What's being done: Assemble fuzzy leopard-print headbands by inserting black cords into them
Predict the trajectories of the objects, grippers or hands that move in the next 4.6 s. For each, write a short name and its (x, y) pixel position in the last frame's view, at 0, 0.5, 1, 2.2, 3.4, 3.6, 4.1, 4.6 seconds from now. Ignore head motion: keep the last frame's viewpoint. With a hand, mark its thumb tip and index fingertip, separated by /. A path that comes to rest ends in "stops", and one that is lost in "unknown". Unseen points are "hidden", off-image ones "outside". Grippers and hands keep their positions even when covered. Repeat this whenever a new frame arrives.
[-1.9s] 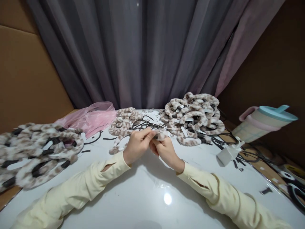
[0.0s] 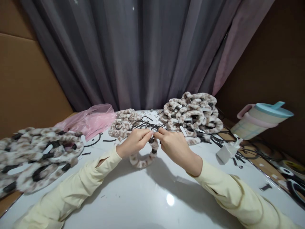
fuzzy leopard-print headband: (144, 155) (146, 152) (146, 154) (152, 146) (156, 148) (152, 145) (148, 150) (147, 148)
left hand: (153, 132)/(145, 141) (157, 133)/(147, 142) (154, 130)/(146, 140) (154, 135)/(153, 141) (157, 135)/(154, 144) (152, 128)/(152, 136) (152, 127)/(151, 136) (152, 126)/(150, 129)
right hand: (162, 136)/(157, 139) (159, 134)/(155, 137) (154, 139)/(155, 142) (151, 138)/(157, 143) (154, 137)/(153, 141) (160, 130)/(154, 127) (152, 136)/(149, 135) (152, 137)/(151, 138)

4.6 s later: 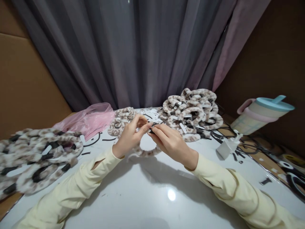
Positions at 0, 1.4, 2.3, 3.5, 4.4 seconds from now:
fuzzy leopard-print headband: (147, 146) (147, 148) (145, 149) (157, 147) (157, 154)
black cord: (150, 130) (145, 139) (150, 146) (158, 140) (158, 144)
left hand: (151, 124)/(149, 127) (151, 124)/(147, 134) (151, 128)/(149, 135) (157, 144)/(156, 146) (157, 146)/(158, 146)
right hand: (152, 135)/(151, 136) (153, 138)/(149, 132) (154, 149)/(147, 149) (154, 138)/(158, 137) (156, 143)/(156, 140)

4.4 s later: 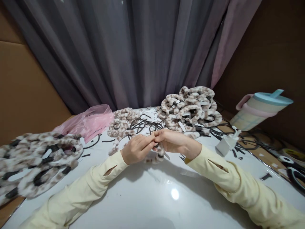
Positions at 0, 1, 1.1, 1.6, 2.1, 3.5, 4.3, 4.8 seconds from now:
fuzzy leopard-print headband: (155, 153) (147, 147) (147, 147) (146, 152) (145, 155) (147, 159) (152, 143) (153, 142)
black cord: (155, 144) (148, 131) (148, 131) (148, 133) (146, 130) (152, 136) (154, 136) (155, 140)
left hand: (154, 145)/(156, 145) (146, 128)/(148, 131) (145, 127)/(147, 131) (146, 126)/(147, 133) (145, 124)/(142, 132) (148, 131)/(147, 139) (152, 139)/(154, 140) (155, 144)/(152, 145)
right hand: (154, 143)/(154, 140) (149, 133)/(145, 131) (149, 134)/(145, 130) (148, 135)/(145, 133) (148, 142)/(143, 142) (149, 133)/(153, 134) (153, 135)/(153, 134) (154, 136)/(153, 138)

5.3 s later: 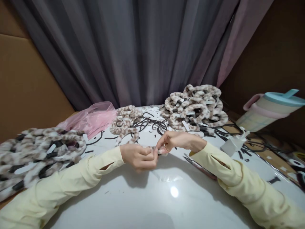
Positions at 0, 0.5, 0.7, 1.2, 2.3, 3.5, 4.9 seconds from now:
fuzzy leopard-print headband: (157, 151) (156, 147) (154, 157) (152, 159) (143, 163) (143, 162) (144, 157)
black cord: (159, 153) (161, 151) (160, 155) (160, 158) (154, 157) (157, 159) (155, 156)
left hand: (154, 164)/(153, 158) (159, 152)/(158, 149) (162, 149)/(162, 163) (162, 157)/(161, 165) (162, 160)/(160, 160) unknown
right hand: (161, 154)/(157, 155) (164, 149)/(158, 151) (166, 153)/(159, 155) (161, 160)/(155, 158) (160, 163)/(152, 156) (162, 162)/(158, 157) (161, 154)/(163, 152)

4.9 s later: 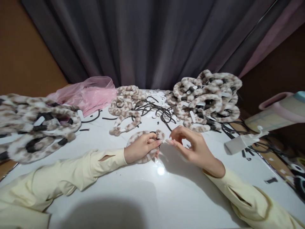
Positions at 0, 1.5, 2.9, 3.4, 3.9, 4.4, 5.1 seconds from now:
fuzzy leopard-print headband: (147, 144) (149, 137) stops
small white glue bottle: (239, 144) (239, 144) (242, 144) (242, 143) (185, 145) (182, 145) (182, 145)
right hand: (167, 143)/(169, 142) (169, 153)/(166, 159) (233, 145)/(236, 140) (233, 145)/(237, 140) (197, 146)/(183, 140) stops

